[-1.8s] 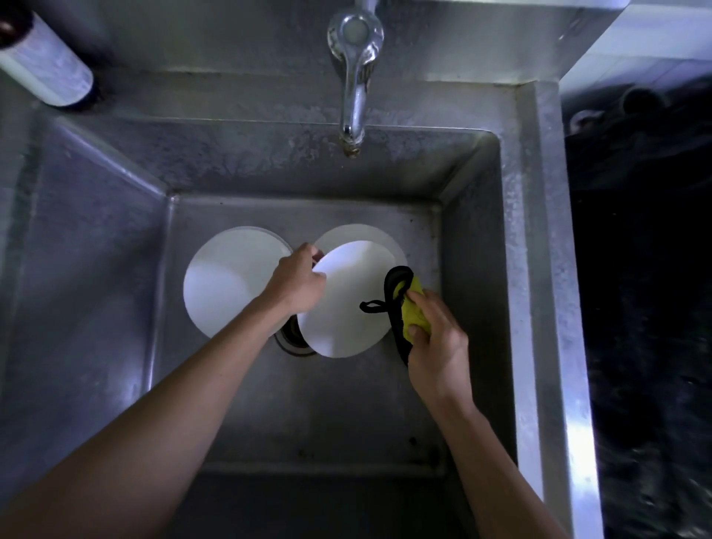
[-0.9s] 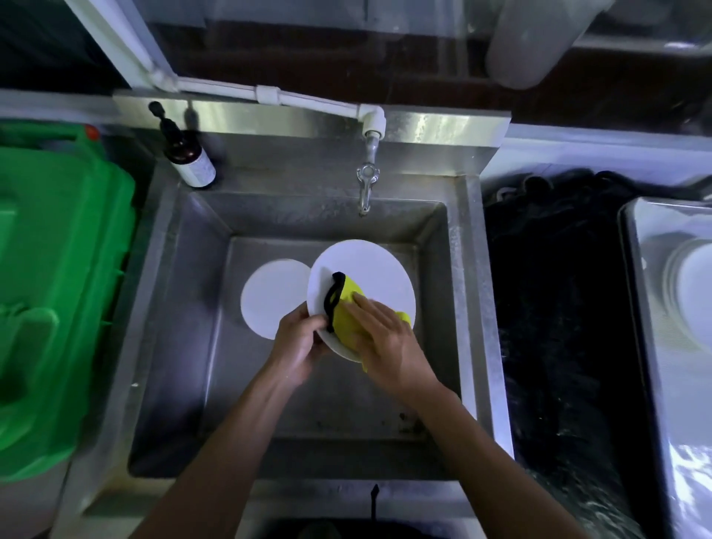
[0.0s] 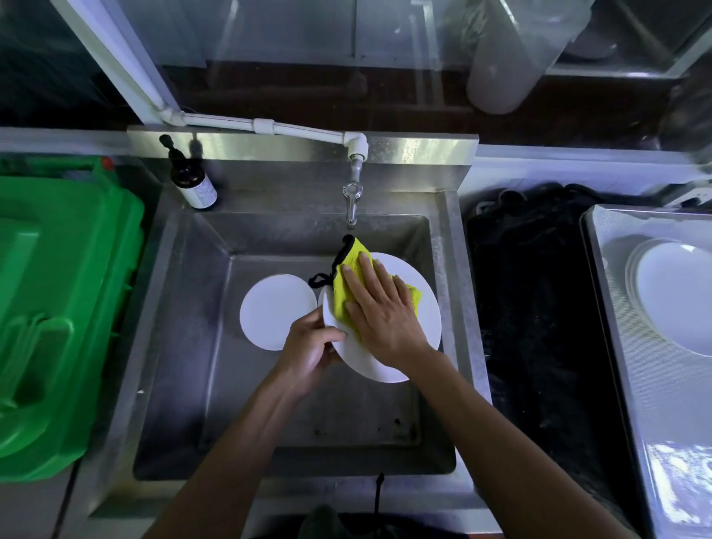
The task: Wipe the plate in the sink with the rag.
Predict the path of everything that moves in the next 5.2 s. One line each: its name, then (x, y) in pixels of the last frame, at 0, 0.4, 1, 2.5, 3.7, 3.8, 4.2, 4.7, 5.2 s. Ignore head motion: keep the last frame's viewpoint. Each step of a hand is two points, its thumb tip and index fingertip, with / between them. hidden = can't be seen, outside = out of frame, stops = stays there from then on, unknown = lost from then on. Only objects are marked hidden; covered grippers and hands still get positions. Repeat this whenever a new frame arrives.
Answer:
yellow rag with black trim: (362, 286) (358, 286) (402, 272) (401, 277) (399, 267) (406, 272) (390, 301) (358, 318) (395, 293)
white round plate: (382, 318) (381, 323) (370, 306) (359, 311) (377, 323) (374, 317) (354, 287) (346, 277) (346, 297)
left hand: (343, 338)/(354, 314) (339, 340)/(352, 321) (331, 332)/(340, 308) (318, 334)/(326, 313) (338, 334)/(348, 310) (336, 332)/(343, 309) (326, 317)/(326, 289) (322, 320)/(318, 297) (316, 328)/(315, 301)
right hand: (352, 302)/(348, 267) (346, 307)/(339, 271) (384, 280)/(390, 247) (396, 281)/(409, 250) (372, 274)/(377, 242) (379, 279)/(387, 246) (370, 316)/(383, 284) (331, 338)/(338, 302) (380, 311)/(398, 277)

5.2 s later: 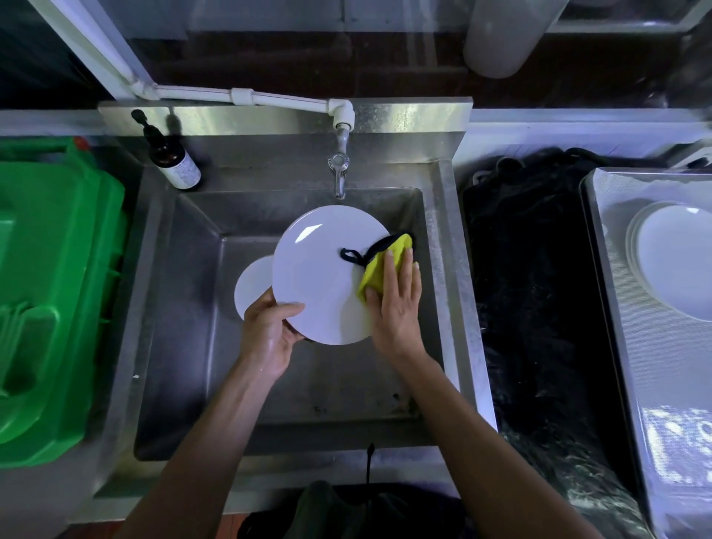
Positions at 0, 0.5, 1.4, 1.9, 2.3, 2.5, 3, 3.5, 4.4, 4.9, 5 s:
yellow rag with black trim: (386, 269) (389, 277) (387, 275) (396, 285) (378, 301) (367, 308) (355, 298) (364, 294) (380, 270) (368, 282) (363, 283)
white round plate: (335, 275) (339, 293) (346, 289) (349, 295) (328, 298) (321, 285) (325, 280) (331, 277) (350, 306) (355, 321) (355, 323)
left hand: (305, 307)/(303, 280) (298, 309)/(307, 288) (306, 294)/(324, 274) (315, 272)/(332, 293) (312, 290)/(311, 284) (304, 286)/(309, 279) (302, 285)/(314, 277) (308, 284)/(318, 275) (323, 321)/(335, 300) (333, 324)/(342, 307) (334, 327)/(343, 310)
right hand: (371, 287)/(389, 253) (377, 268)/(390, 226) (391, 293)/(371, 259) (388, 297)/(372, 272) (377, 325)/(358, 300) (368, 324)/(352, 295) (344, 313)/(339, 277) (345, 310)/(341, 282) (370, 260)/(372, 232) (333, 296)/(321, 264) (330, 301)/(317, 270)

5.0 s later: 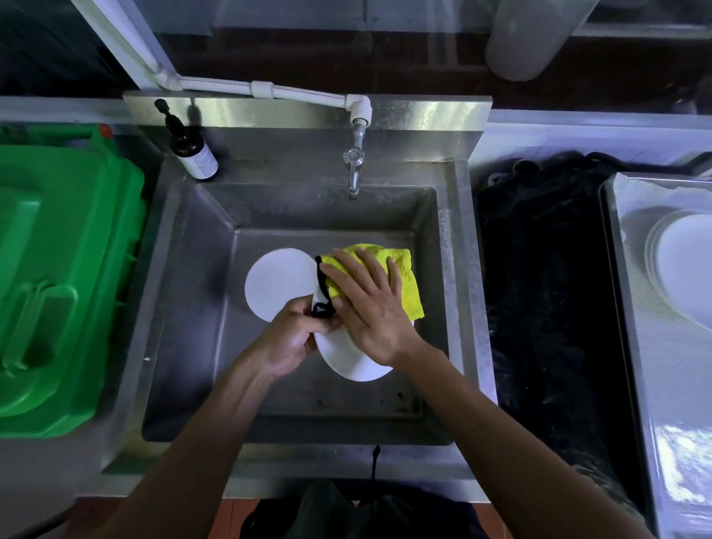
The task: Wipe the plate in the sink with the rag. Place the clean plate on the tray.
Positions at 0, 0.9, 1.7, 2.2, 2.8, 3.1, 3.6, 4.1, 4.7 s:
yellow rag with black trim: (373, 278) (375, 271) (363, 281) (371, 270) (341, 273) (349, 268) (354, 278) (411, 298) (630, 360)
white round plate: (363, 317) (342, 277) (321, 262) (339, 284) (329, 298) (323, 296) (309, 294) (347, 273) (543, 258)
left hand: (342, 319)/(351, 303) (324, 292)/(329, 268) (310, 279)/(315, 261) (319, 304)/(329, 283) (308, 311)/(320, 290) (294, 307)/(307, 282) (273, 309)/(285, 285) (323, 285)/(332, 276) (518, 283)/(544, 273)
right hand: (339, 294)/(328, 263) (371, 271)/(381, 243) (352, 283)/(358, 260) (352, 261)/(354, 232) (313, 285)/(305, 256) (310, 272)/(310, 240) (345, 271)/(353, 245) (405, 294)/(413, 267) (623, 357)/(636, 325)

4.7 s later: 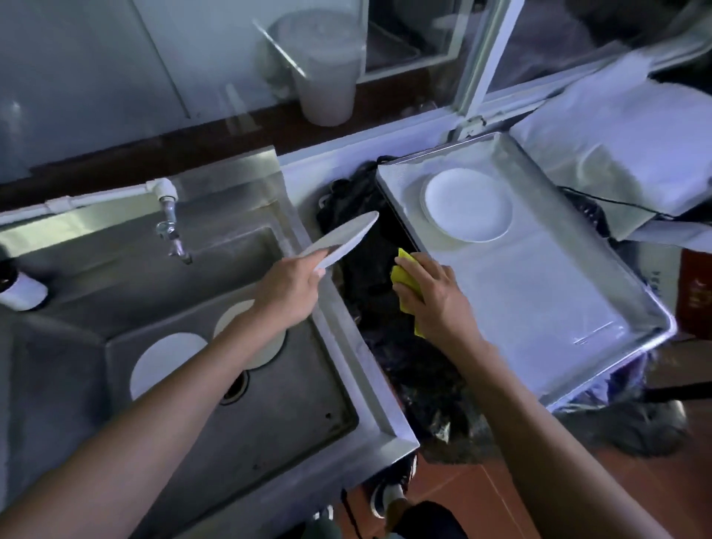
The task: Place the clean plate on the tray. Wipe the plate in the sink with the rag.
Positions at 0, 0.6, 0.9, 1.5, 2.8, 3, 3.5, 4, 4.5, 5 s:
yellow rag with black trim: (407, 283) (538, 271) (564, 264) (539, 270) (263, 308) (235, 317) (247, 317) (265, 317) (271, 318) (272, 326)
white round plate: (338, 242) (464, 199) (475, 201) (463, 207) stops
left hand: (317, 267)/(331, 252) (449, 224)/(490, 206) (465, 230)/(495, 213) (454, 249)/(482, 222) (232, 351)/(234, 340) (199, 357)/(207, 345) (210, 331)/(217, 326) (218, 326)/(222, 319) (227, 319)/(226, 319) (223, 334)/(222, 333)
right hand: (400, 283)/(400, 258) (536, 274)/(529, 263) (561, 269)/(558, 256) (539, 274)/(534, 260) (260, 313)/(254, 294) (232, 322)/(228, 304) (245, 320)/(243, 304) (261, 318)/(261, 304) (266, 319)/(267, 304) (268, 325)/(269, 309)

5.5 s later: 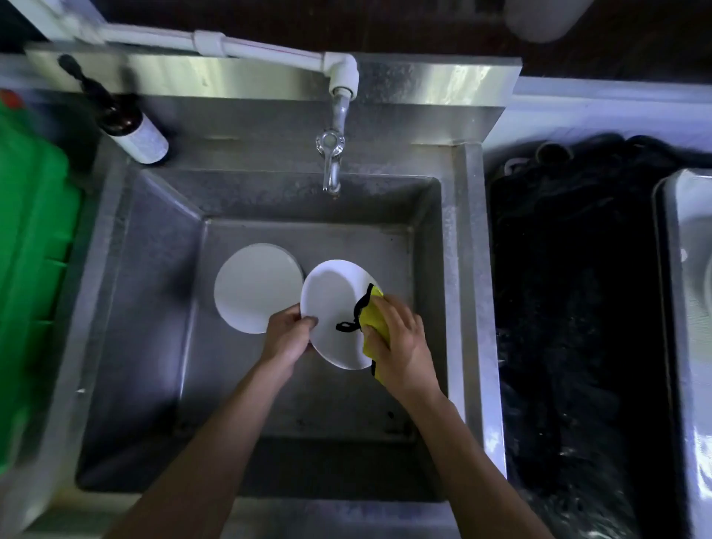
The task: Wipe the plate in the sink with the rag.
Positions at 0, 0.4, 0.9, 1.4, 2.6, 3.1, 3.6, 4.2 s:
yellow rag with black trim: (375, 322) (383, 320) (366, 313) (327, 320) (342, 282) (300, 326) (328, 306) (323, 292)
white round plate: (344, 315) (351, 326) (331, 320) (320, 322) (265, 303) (272, 286) (263, 307) (310, 360)
left hand: (313, 325)/(321, 318) (316, 352)/(321, 326) (282, 357)/(294, 320) (262, 361)/(285, 328) (227, 347)/(237, 315) (235, 333)/(242, 299) (226, 347)/(228, 318) (248, 369)/(271, 341)
right hand: (369, 329)/(375, 297) (351, 338)/(348, 309) (340, 342)/(336, 294) (285, 349)/(283, 294) (309, 289)/(318, 241) (260, 345)/(274, 296) (304, 323)/(318, 278) (277, 294)/(272, 245)

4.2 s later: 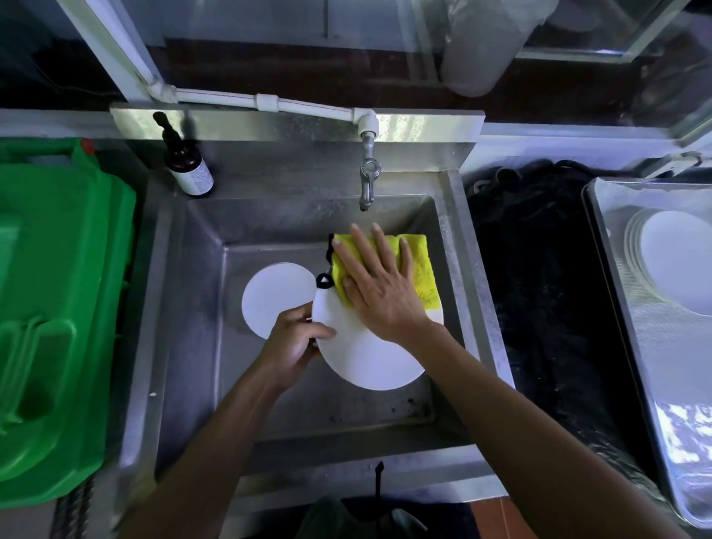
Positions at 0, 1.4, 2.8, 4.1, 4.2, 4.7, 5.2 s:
yellow rag with black trim: (384, 270) (384, 288) (388, 288) (426, 311) (423, 315) (415, 339) (417, 329)
white round plate: (377, 323) (345, 279) (338, 304) (374, 306) (375, 311) (344, 308) (368, 308)
left hand: (333, 334)/(344, 314) (323, 316)/(322, 291) (301, 308)/(319, 292) (352, 304)/(355, 306) (351, 306)/(351, 304) (339, 316)/(328, 301) (354, 325)/(349, 308)
right hand: (349, 275)/(342, 239) (360, 306)/(365, 272) (382, 286)/(386, 251) (418, 324)/(407, 303) (416, 329)/(405, 307) (413, 331)/(401, 299) (401, 338)/(392, 305)

